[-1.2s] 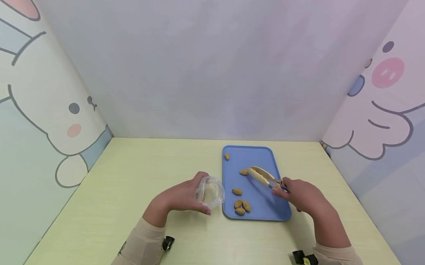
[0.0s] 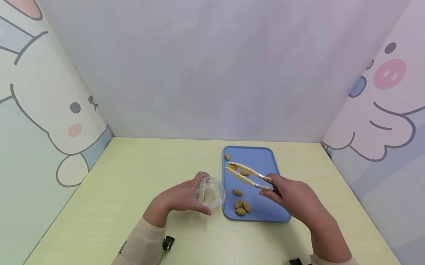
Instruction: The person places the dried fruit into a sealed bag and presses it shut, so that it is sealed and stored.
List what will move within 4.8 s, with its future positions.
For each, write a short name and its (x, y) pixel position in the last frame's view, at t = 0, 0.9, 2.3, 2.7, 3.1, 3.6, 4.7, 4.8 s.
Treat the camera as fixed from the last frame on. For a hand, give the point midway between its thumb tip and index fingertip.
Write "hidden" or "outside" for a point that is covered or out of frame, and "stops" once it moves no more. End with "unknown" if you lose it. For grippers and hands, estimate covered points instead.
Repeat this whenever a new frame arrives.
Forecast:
cream-tipped tongs: (251, 177) (232, 190) (262, 177) (260, 181) (259, 182) (258, 183) (259, 176) (259, 175)
brown almond: (232, 167) (213, 184) (207, 195) stops
brown almond: (245, 174) (245, 174) (245, 174) (245, 174) (245, 174) (245, 175) (244, 167) (242, 165)
right hand: (266, 194) (247, 205) (273, 190) (272, 192) (270, 195) (270, 198) (273, 195) (273, 194)

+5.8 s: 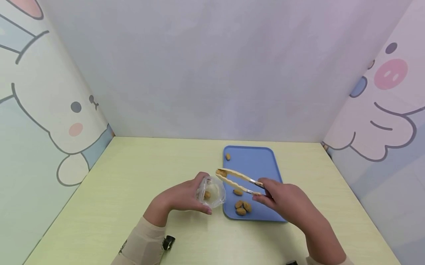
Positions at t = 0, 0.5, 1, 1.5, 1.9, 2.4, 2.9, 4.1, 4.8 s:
cream-tipped tongs: (242, 183) (238, 188) (234, 190) (246, 183) (262, 172) (263, 177) (259, 189) (267, 188) (273, 179)
brown almond: (222, 173) (219, 180) (215, 195) hidden hidden hidden hidden hidden hidden
brown almond: (238, 192) (238, 192) (238, 192) (238, 192) (238, 192) (238, 192) (238, 192) (253, 180) (258, 170)
right hand: (259, 199) (254, 202) (251, 206) (263, 201) (274, 185) (277, 188) (273, 198) (281, 202) (287, 196)

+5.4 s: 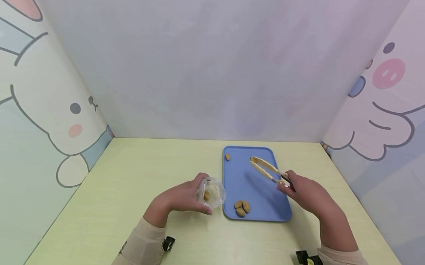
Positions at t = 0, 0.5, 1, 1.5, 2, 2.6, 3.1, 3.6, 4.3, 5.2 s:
cream-tipped tongs: (271, 172) (267, 169) (261, 173) (252, 180) (243, 191) (245, 189) (264, 190) (265, 191) stops
brown almond: (255, 160) (249, 157) (241, 161) (230, 170) (219, 183) hidden hidden hidden hidden hidden
brown almond: (246, 207) (246, 207) (246, 207) (246, 207) (246, 207) (246, 207) (246, 207) (247, 196) stops
brown almond: (238, 205) (238, 205) (238, 205) (238, 205) (238, 205) (238, 205) (238, 205) (238, 204) (237, 187) (237, 187)
right hand: (285, 189) (280, 186) (276, 191) (269, 197) (258, 206) (265, 207) (282, 206) (283, 204) stops

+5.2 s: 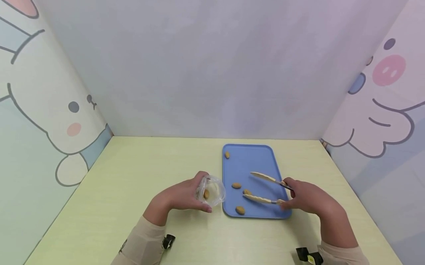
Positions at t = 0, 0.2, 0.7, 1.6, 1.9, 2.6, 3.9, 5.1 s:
cream-tipped tongs: (268, 190) (268, 190) (268, 191) (269, 188) (269, 184) (266, 179) (244, 189) (245, 186)
brown almond: (247, 193) (247, 192) (248, 189) (250, 182) (251, 177) (246, 171) (221, 184) (209, 188)
right hand: (285, 201) (284, 200) (283, 202) (285, 200) (285, 197) (283, 193) (259, 200) (261, 198)

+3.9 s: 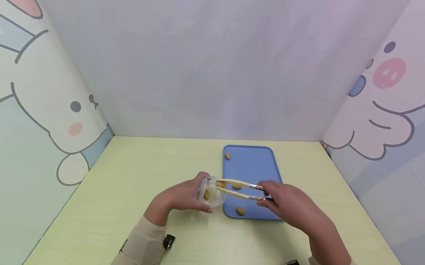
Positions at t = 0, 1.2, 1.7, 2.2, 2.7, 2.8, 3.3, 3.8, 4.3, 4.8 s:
cream-tipped tongs: (244, 189) (245, 187) (261, 186) (266, 206) (264, 211) (264, 211) (264, 214) (266, 206) (261, 197) (255, 193)
brown almond: (221, 185) (209, 188) stops
brown almond: (240, 211) (240, 211) (240, 211) (240, 211) (240, 211) (240, 209) (242, 211) (244, 200) (241, 191) (234, 188)
right hand: (259, 201) (261, 199) (276, 197) (283, 215) (283, 222) (284, 223) (282, 226) (284, 218) (278, 207) (272, 203)

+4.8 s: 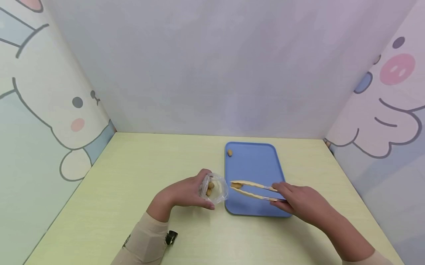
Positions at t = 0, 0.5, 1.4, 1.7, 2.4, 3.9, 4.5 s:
cream-tipped tongs: (258, 191) (246, 188) (244, 186) (253, 174) (265, 172) (259, 187) (260, 184)
brown almond: (236, 185) (224, 185) hidden hidden hidden hidden hidden
right hand: (274, 201) (262, 197) (258, 191) (268, 184) (280, 187) (274, 199) (276, 197)

